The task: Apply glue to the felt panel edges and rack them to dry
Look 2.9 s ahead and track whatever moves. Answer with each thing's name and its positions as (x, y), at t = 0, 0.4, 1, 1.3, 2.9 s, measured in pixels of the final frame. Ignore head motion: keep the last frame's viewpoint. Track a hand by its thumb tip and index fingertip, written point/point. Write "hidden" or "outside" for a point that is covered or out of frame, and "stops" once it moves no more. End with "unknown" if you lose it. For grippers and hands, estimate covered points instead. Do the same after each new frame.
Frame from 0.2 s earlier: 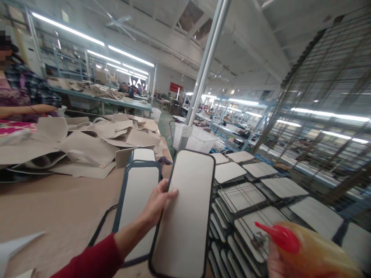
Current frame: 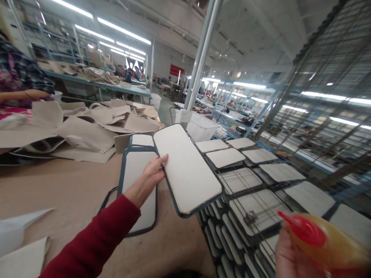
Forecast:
glue bottle with red nozzle: (328, 247) (324, 240) (338, 244) (327, 240) hidden
white felt panel with dark trim: (187, 168) (190, 164) (189, 168) (191, 168) (203, 207)
left hand: (171, 156)/(165, 155) (171, 153)/(171, 149) (173, 156)/(175, 152) (174, 155)/(174, 152) (205, 182)/(199, 176)
right hand: (350, 256)/(338, 233) (341, 251)/(333, 230) (354, 255)/(356, 238) (335, 248)/(339, 233) unknown

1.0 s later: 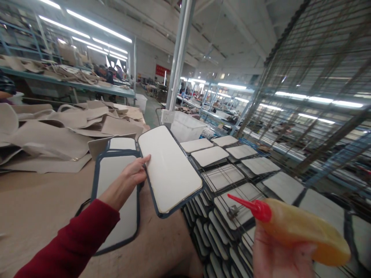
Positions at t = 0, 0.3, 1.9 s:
glue bottle with red nozzle: (296, 229) (288, 226) hidden
white felt panel with dark trim: (169, 170) (171, 170) (181, 209)
left hand: (151, 159)/(153, 154) (152, 158)/(151, 155) (182, 183)/(178, 177)
right hand: (307, 237)/(308, 221) (293, 233)/(297, 219) unknown

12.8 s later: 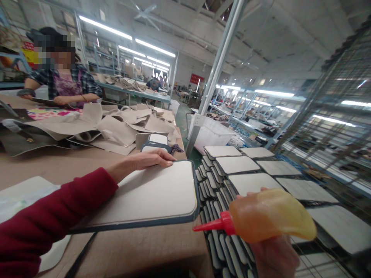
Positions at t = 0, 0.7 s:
glue bottle with red nozzle: (267, 216) (292, 195)
white felt panel with dark trim: (145, 197) (167, 207)
right hand: (274, 223)/(272, 196) (298, 200)/(305, 185)

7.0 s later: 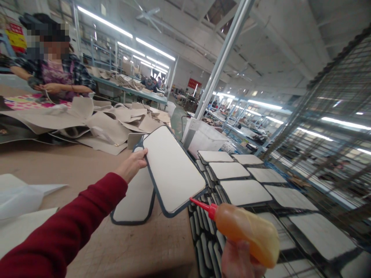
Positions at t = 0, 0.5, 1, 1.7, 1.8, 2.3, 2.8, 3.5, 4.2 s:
glue bottle with red nozzle: hidden (223, 227) (267, 205) (256, 188) (249, 185) (242, 195) (200, 204) (217, 195) (218, 215)
white felt panel with dark trim: (173, 168) (172, 168) (170, 177) (165, 196) (163, 198) (165, 183) (175, 161) (201, 174) hidden

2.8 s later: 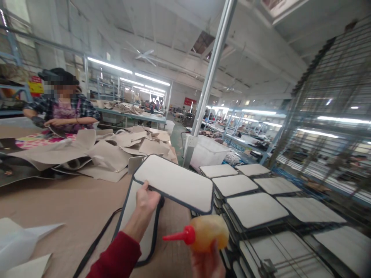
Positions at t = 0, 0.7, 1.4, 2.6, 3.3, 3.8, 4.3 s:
glue bottle with red nozzle: (206, 233) (222, 219) (226, 245) (261, 220) (269, 231) (276, 240) (281, 254)
white felt panel with dark trim: (175, 184) (202, 196) hidden (138, 228) (133, 225) (132, 223) (135, 239)
left hand: (148, 181)/(151, 172) (163, 208)/(166, 195) unknown
right hand: (217, 240)/(210, 231) (233, 224)/(224, 215) (239, 246)/(230, 235) (272, 228)/(263, 198) (275, 241)/(272, 210) (275, 246)/(276, 225) (278, 257)/(287, 246)

